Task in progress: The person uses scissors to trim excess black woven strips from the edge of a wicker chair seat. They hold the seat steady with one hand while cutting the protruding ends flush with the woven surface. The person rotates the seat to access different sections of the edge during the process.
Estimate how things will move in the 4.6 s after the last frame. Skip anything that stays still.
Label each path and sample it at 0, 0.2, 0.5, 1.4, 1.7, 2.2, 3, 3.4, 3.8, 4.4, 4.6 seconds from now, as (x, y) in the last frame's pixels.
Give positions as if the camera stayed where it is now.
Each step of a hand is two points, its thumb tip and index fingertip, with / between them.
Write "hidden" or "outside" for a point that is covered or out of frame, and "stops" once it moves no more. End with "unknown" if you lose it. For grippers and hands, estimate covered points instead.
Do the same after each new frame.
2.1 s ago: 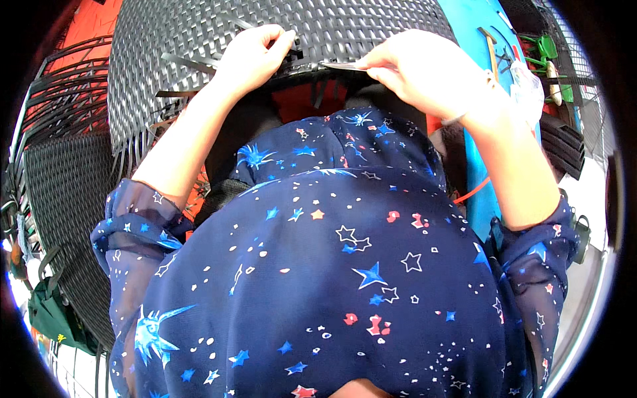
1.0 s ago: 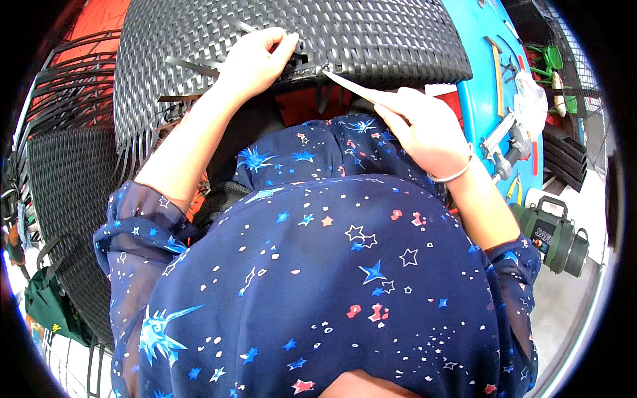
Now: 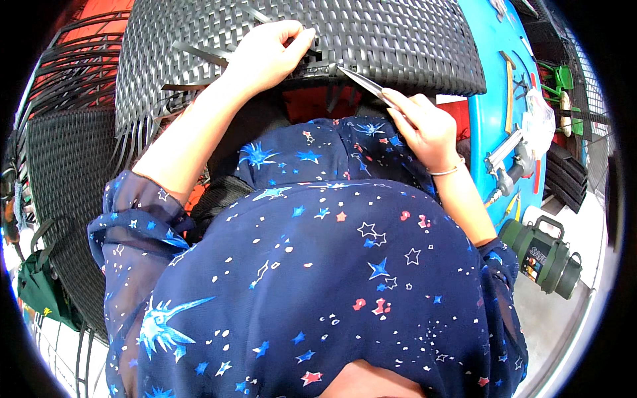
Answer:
metal scissors: (376, 91) (371, 89) (378, 92) (381, 97) (380, 95) (371, 91) (380, 95) (367, 90) (416, 34) (474, 31) (474, 42)
black woven wicker seat: (297, 18) (296, 17) (295, 19) (320, 25) (321, 24) (318, 17) (310, 9) (302, 19) (286, 35) outside outside
left hand: (315, 35)/(291, 48) (314, 35)/(295, 49) (315, 35)/(289, 48) (314, 34)/(290, 48) (318, 33)/(292, 47) (315, 30)/(290, 44) (320, 31)/(294, 41) (307, 70)/(299, 39) (233, 88)/(218, 16) (132, 63)/(142, 77) (131, 70)/(138, 80)
right hand: (391, 111)/(384, 90) (385, 106)/(375, 85) (395, 113)/(388, 91) (396, 118)/(387, 98) (385, 113)/(384, 92) (363, 105)/(389, 118) (391, 120)/(379, 86) (399, 110)/(379, 89) (434, 60)/(436, 41) (469, 38)/(465, 39) (465, 43)/(461, 50)

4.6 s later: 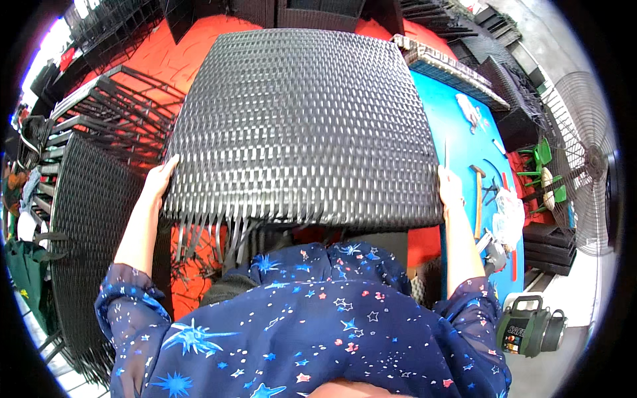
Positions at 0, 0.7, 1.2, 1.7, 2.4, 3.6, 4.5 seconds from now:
metal scissors: (446, 164) (476, 197) (473, 176) (494, 183) (389, 254) (396, 241) (398, 246)
black woven wicker seat: (304, 119) (338, 126) (331, 159) (322, 195) (341, 236) (357, 218) hidden
left hand: (177, 157)/(177, 167) (198, 147)/(198, 154) (206, 137)/(202, 148) (250, 255)/(261, 243) (318, 239)/(327, 221) (318, 235)/(336, 200) unknown
right hand: (438, 167)/(436, 174) (465, 202)/(461, 206) (464, 186)/(465, 192) (479, 200)/(479, 188) (427, 267)/(402, 255) (422, 250)/(406, 242) (426, 253)/(405, 244)

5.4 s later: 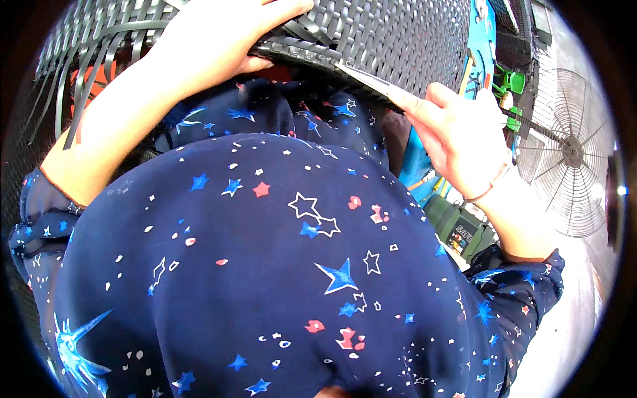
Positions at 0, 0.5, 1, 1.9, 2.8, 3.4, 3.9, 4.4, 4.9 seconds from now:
metal scissors: (383, 88) (386, 78) (375, 85) (355, 81) (366, 79) (372, 65) (356, 83) (346, 84) (376, 67)
black woven wicker seat: (338, 18) (326, 11) (324, 6) outside outside (324, 1) outside outside outside
left hand: (263, 55)/(301, 0) (263, 59)/(295, 0) (255, 55)/outside (251, 53)/outside (260, 53)/outside (260, 51)/outside unknown
right hand: (420, 116)/(397, 91) (415, 105)/(395, 84) (396, 119)/(385, 96) (371, 111)/(362, 89) (397, 116)/(382, 85) (403, 82)/(387, 64) (375, 117)/(369, 98) (358, 114)/(354, 88) (357, 98)/(365, 80)

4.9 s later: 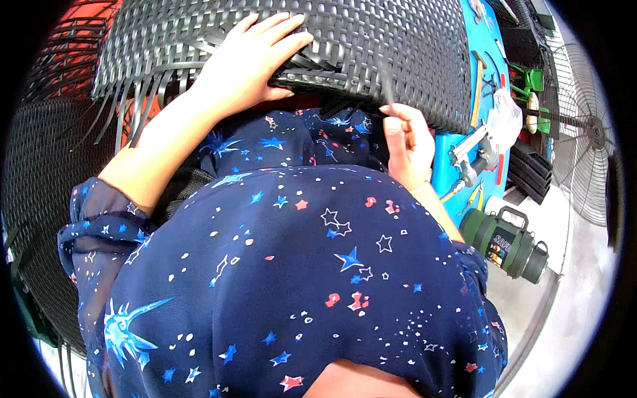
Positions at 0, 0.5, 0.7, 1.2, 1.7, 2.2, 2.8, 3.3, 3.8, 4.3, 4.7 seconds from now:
metal scissors: (388, 92) (379, 104) (378, 100) (373, 92) (365, 99) (354, 107) (369, 100) (369, 92) (331, 103) (355, 102) (361, 106)
black woven wicker seat: (314, 22) (321, 36) (324, 41) (320, 43) (320, 32) (319, 24) (319, 29) stops
right hand: (375, 123)/(381, 105) (404, 131)/(394, 110) (404, 127)/(393, 108) (402, 107)/(384, 93) (381, 122)/(363, 99) (361, 130)/(355, 113) (390, 128)/(377, 107) (392, 116)/(378, 98) (347, 127)/(339, 108) (374, 127)/(366, 106) (374, 131)/(367, 110)

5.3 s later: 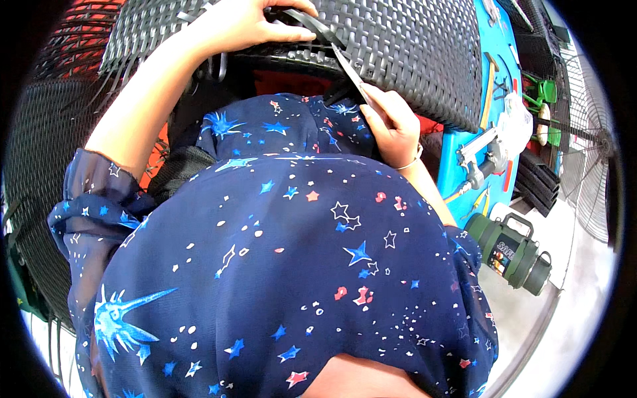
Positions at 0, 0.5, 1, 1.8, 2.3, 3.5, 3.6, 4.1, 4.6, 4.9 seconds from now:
metal scissors: (358, 83) (370, 76) (373, 97) (401, 87) (407, 75) (384, 98) (383, 94) (392, 96) (387, 87) (386, 85)
black woven wicker seat: (328, 15) (297, 16) (329, 7) (357, 12) (354, 10) (352, 23) (350, 26) (353, 24) (349, 20) (355, 14)
left hand: (305, 40)/(308, 16) (291, 102)/(314, 83) (288, 68)/(313, 25) (308, 68)/(343, 26) (311, 71)/(347, 29) (303, 70)/(337, 30) (301, 66)/(337, 27) (299, 59)/(338, 26) stops
right hand: (362, 108)/(362, 86) (377, 110)/(372, 88) (396, 129)/(386, 104) (421, 107)/(406, 87) (423, 89)/(411, 76) (391, 123)/(386, 100) (397, 120)/(390, 98) (406, 120)/(396, 100) (401, 110)/(390, 86) (401, 104)/(395, 81)

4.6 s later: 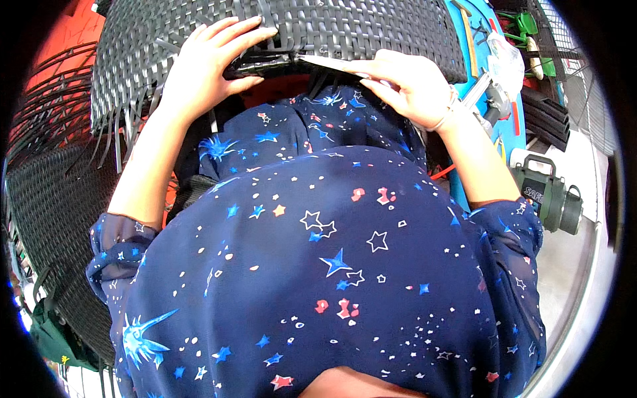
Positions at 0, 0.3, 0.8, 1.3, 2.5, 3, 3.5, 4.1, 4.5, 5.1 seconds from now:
metal scissors: (343, 66) (342, 65) (333, 71) (317, 81) (342, 81) (334, 81) (329, 80) (322, 73) (317, 64) (313, 45)
black woven wicker seat: (284, 16) (286, 8) (289, 10) (296, 5) (259, 23) (244, 29) (253, 21) (257, 25) (274, 25) (260, 15)
left hand: (249, 73)/(271, 28) (250, 74)/(269, 28) (244, 77)/(259, 33) (245, 76)/(259, 31) (256, 94)/(252, 59) (215, 101)/(224, 108) (253, 73)/(255, 30) (260, 72)/(265, 58) (258, 81)/(250, 72) (264, 56)/(255, 45)
right hand: (366, 84)/(345, 64) (365, 78)/(349, 57) (349, 84)/(335, 63) (334, 101)/(324, 79) (351, 101)/(348, 74) (347, 100)/(341, 74) (341, 103)/(336, 76) (347, 91)/(332, 66) (336, 78)/(322, 57) (340, 60)/(329, 44)

